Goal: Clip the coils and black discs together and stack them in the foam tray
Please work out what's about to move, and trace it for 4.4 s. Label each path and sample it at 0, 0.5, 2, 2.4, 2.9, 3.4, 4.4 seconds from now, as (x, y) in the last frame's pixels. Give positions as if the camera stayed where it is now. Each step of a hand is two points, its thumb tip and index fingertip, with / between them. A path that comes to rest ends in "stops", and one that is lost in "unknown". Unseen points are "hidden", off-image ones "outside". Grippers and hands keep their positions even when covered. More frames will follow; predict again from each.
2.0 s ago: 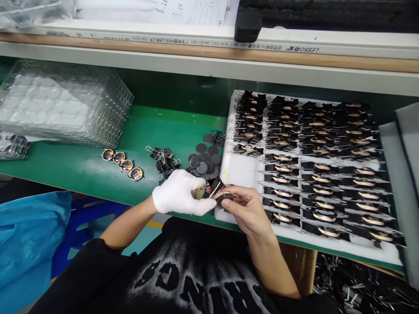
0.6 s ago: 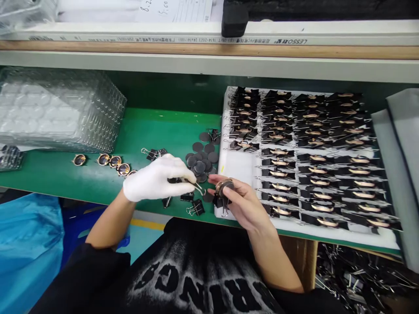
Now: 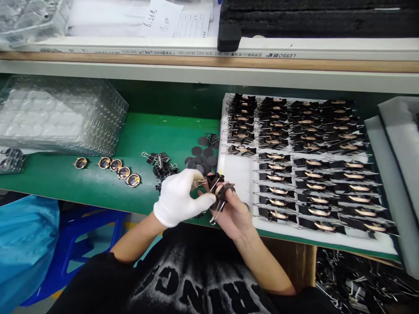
rose-gold coil ring with black discs: (224, 189) (216, 201) (206, 206) (212, 195) (213, 195) (222, 195) (240, 161)
black binder clip: (218, 204) (205, 211) hidden hidden hidden hidden (248, 169)
black binder clip: (213, 181) (212, 187) (199, 189) (211, 188) (212, 186) hidden hidden
left hand: (226, 195)/(217, 186) (211, 177)/(225, 178) (214, 143)/(219, 164) (233, 145)/(232, 163) (235, 146)/(234, 156) (239, 153)/(235, 162) (256, 168)/(248, 165)
right hand: (243, 190)/(231, 188) (226, 204)/(227, 196) (215, 208)/(218, 197) (222, 196)/(222, 183) (224, 196)/(244, 169) (230, 193)/(251, 168) (277, 194)/(304, 178)

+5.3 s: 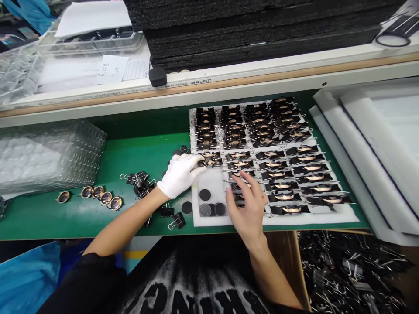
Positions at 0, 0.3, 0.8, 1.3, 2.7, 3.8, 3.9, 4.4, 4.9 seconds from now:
rose-gold coil ring: (115, 203) (115, 203) (115, 203) (108, 215) hidden (187, 193) (188, 196) (194, 198) (181, 208)
black disc: hidden hidden hidden hidden (180, 200) (189, 196) (189, 198) (196, 198) (183, 207)
left hand: (219, 169)/(216, 161) (219, 170)/(216, 162) (201, 171)/(197, 157) (129, 209)/(126, 200) (197, 204)/(198, 183) (198, 200)/(201, 193) (196, 202)/(197, 195) (179, 196)/(169, 190) (167, 179)/(164, 186)
right hand: (246, 189)/(248, 179) (248, 191)/(248, 182) (241, 210)/(229, 200) (234, 209)/(232, 208) (197, 198)/(198, 192) (201, 192)/(209, 181) (201, 195)/(205, 183) (208, 193)/(209, 187) (197, 204)/(197, 196)

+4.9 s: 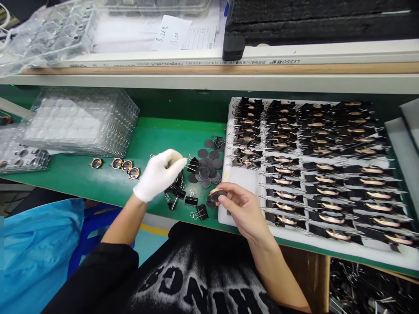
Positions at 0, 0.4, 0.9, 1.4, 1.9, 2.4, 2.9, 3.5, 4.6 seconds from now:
rose-gold coil ring: (217, 197) (217, 208) (221, 216) (235, 182) (231, 180) (260, 184) (224, 211) (214, 205) (195, 145)
black disc: (218, 196) (223, 192) (230, 188) (236, 183) (232, 182) (261, 185) (226, 211) hidden (194, 145)
black binder clip: (192, 165) (214, 198) (216, 207) (218, 192) (220, 190) (254, 196) hidden hidden hidden
black binder clip: (201, 213) hidden hidden hidden hidden (202, 209) (213, 196) (212, 190) (178, 131)
left hand: (203, 163)/(198, 170) (222, 207)/(209, 193) (226, 218)/(207, 209) (229, 205)/(212, 206) (231, 204)/(215, 208) (223, 216)/(205, 209) (219, 200)/(211, 209) (219, 168)/(229, 183) (191, 111)/(186, 127)
right hand: (235, 197)/(234, 189) (231, 214)/(226, 212) (237, 222)/(233, 219) (255, 184)/(256, 179) (248, 183)/(249, 183) (276, 183)/(271, 183) (239, 213)/(237, 206) (225, 211)/(227, 201) (207, 158)/(210, 144)

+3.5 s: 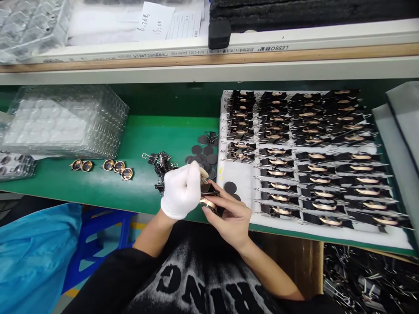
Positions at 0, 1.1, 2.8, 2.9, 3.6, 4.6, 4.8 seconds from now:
rose-gold coil ring: (208, 203) (186, 142) (181, 131) (180, 131) (226, 156) (240, 167) (241, 168)
black disc: hidden (186, 143) (181, 132) (180, 131) hidden hidden hidden
black binder clip: (206, 188) (169, 129) (175, 134) (174, 134) (213, 157) hidden hidden
left hand: (211, 165)/(223, 179) (182, 107)/(178, 124) (185, 112)/(186, 105) (185, 112)/(186, 105) (241, 165)/(236, 158) (211, 162)/(207, 156) (144, 155)/(143, 152)
right hand: (220, 209)/(221, 198) (200, 156)/(203, 141) (196, 138)/(194, 132) (196, 138)/(194, 132) (254, 164)/(249, 159) (261, 168)/(260, 161) (248, 172)/(241, 173)

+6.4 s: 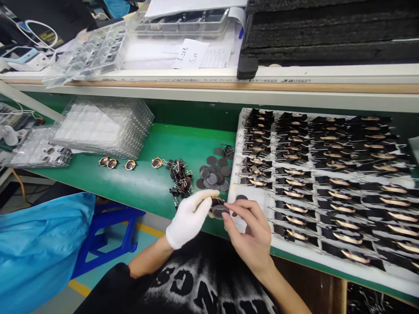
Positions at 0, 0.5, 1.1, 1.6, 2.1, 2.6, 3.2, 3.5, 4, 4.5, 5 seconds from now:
rose-gold coil ring: (217, 202) (235, 210) (234, 211) (239, 202) (233, 203) (231, 203) (240, 198) (236, 199) (249, 201) (238, 206) (218, 201)
black disc: (220, 210) (238, 209) (236, 207) (242, 201) (235, 202) (233, 205) (243, 198) (239, 200) (251, 202) (240, 206) (218, 201)
black binder clip: (199, 205) (199, 205) (200, 206) (201, 207) (223, 192) (220, 197) (226, 198) (226, 200) (245, 214) (236, 218) hidden
black binder clip: hidden hidden hidden hidden hidden hidden hidden hidden hidden (199, 191) (213, 179)
left hand: (227, 200)/(234, 195) (217, 201)/(219, 192) (255, 219)/(252, 210) (216, 206)/(210, 201) (229, 194)/(231, 199) (234, 208)/(227, 196) (237, 205)/(222, 207) (236, 206)/(224, 209) (212, 196)/(209, 186) (215, 192)/(207, 194) (227, 188)/(224, 181)
right hand: (244, 216)/(243, 207) (256, 209)/(250, 206) (254, 214)/(261, 197) (259, 204)/(253, 202) (249, 206)/(248, 199) (246, 207)/(249, 201) (256, 202)/(258, 196) (250, 205)/(254, 199) (267, 201)/(262, 204) (253, 205)/(247, 207) (228, 203)/(225, 199)

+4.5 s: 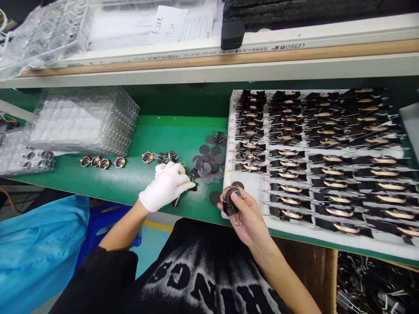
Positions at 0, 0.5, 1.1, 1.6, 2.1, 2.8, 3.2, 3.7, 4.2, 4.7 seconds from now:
rose-gold coil ring: (232, 194) (209, 193) (214, 184) (218, 188) (235, 190) (250, 168) (250, 172) (251, 176) (251, 181) (251, 181)
black disc: (232, 195) (211, 191) (218, 184) (219, 189) hidden hidden hidden hidden hidden hidden
black binder clip: (230, 208) hidden hidden (230, 193) (239, 196) hidden hidden hidden hidden hidden
black binder clip: (192, 184) (205, 170) (203, 178) (208, 187) (235, 182) hidden hidden hidden hidden hidden
black disc: hidden hidden hidden hidden hidden hidden hidden hidden (240, 191) (231, 198)
left hand: (209, 183)/(201, 186) (220, 177)/(216, 171) (210, 171)/(199, 180) (218, 185)/(208, 188) (250, 210)/(250, 190) (252, 172)/(249, 172) (260, 175)/(259, 178) (265, 175)/(260, 179) (235, 166)/(234, 155) (131, 166)/(126, 165)
right hand: (246, 193)/(242, 195) (222, 193)/(218, 189) (227, 187)/(227, 183) (228, 194)/(228, 193) (250, 207)/(266, 187) (256, 199)/(250, 184) (256, 199)/(251, 193) (259, 199)/(253, 190) (263, 201)/(257, 188) (248, 199)/(242, 191)

